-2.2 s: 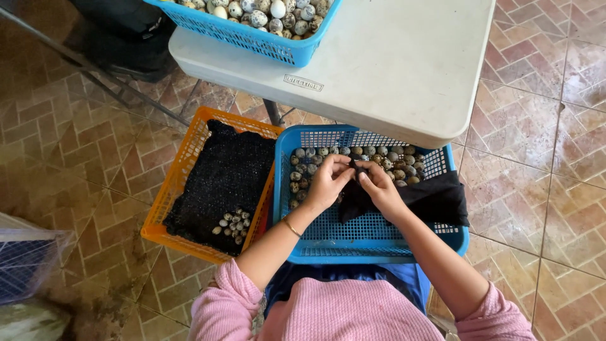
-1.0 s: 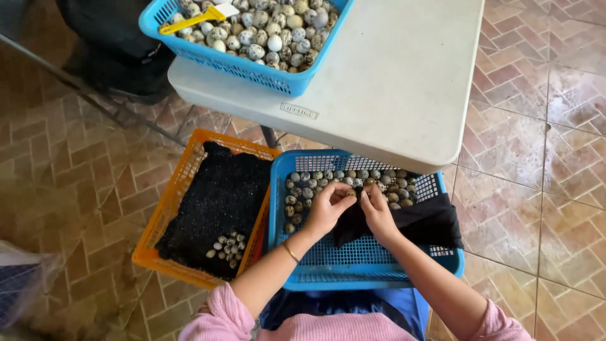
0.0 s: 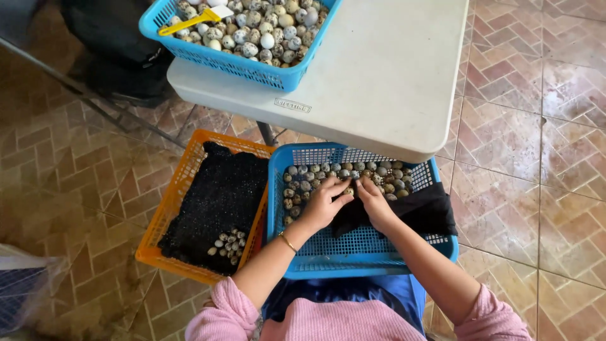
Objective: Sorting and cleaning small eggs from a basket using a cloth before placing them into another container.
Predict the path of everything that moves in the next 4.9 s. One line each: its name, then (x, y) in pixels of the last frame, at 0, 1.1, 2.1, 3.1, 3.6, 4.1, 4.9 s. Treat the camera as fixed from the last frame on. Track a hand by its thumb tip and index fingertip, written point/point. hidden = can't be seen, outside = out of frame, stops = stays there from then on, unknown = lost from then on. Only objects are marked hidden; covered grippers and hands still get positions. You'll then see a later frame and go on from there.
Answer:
speckled quail egg: (348, 192) (352, 187) (351, 191) hidden hidden hidden (240, 223)
left hand: (353, 196)/(352, 180) (357, 192)/(354, 179) (356, 195)/(353, 183) (228, 209)/(225, 206) (244, 218)/(241, 220) (226, 172)/(225, 164) (321, 194)/(323, 190)
right hand: (356, 173)/(353, 185) (365, 178)/(360, 184) (362, 181)/(358, 186) (332, 221)/(331, 213) (335, 222)/(331, 209) (345, 206)/(343, 188) (342, 211)/(342, 201)

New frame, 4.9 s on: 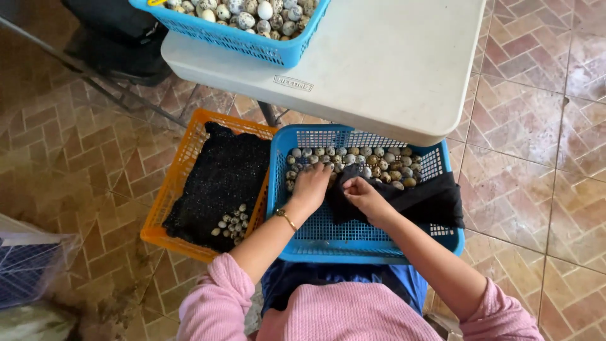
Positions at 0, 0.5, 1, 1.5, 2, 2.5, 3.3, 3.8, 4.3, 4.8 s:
left hand: (323, 178)/(325, 174) (347, 180)/(350, 168) (350, 183)/(352, 172) (349, 181)/(354, 167) (349, 186)/(350, 175) (348, 181)/(351, 168) (349, 180)/(349, 161) (350, 182)/(353, 170) (353, 184)/(354, 169) (355, 182)/(353, 166)
right hand: (344, 195)/(345, 185) (355, 172)/(353, 172) (359, 175)/(357, 174) (354, 178)/(355, 171) (361, 172)/(358, 171) (362, 173)/(358, 164) (353, 175)/(351, 172) (361, 171)/(355, 171) (365, 168)/(357, 162) (368, 164)/(361, 173)

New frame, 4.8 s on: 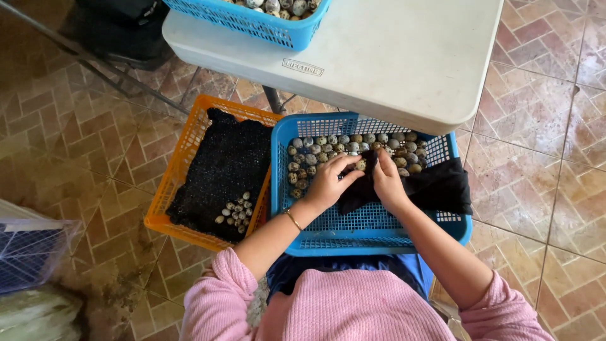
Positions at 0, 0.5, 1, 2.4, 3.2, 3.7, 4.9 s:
right hand: (378, 153)/(370, 163) (374, 154)/(370, 161) (370, 158)/(365, 158) (368, 158)/(364, 162) (373, 155)/(368, 162) (367, 163)/(365, 159) (376, 155)/(371, 161)

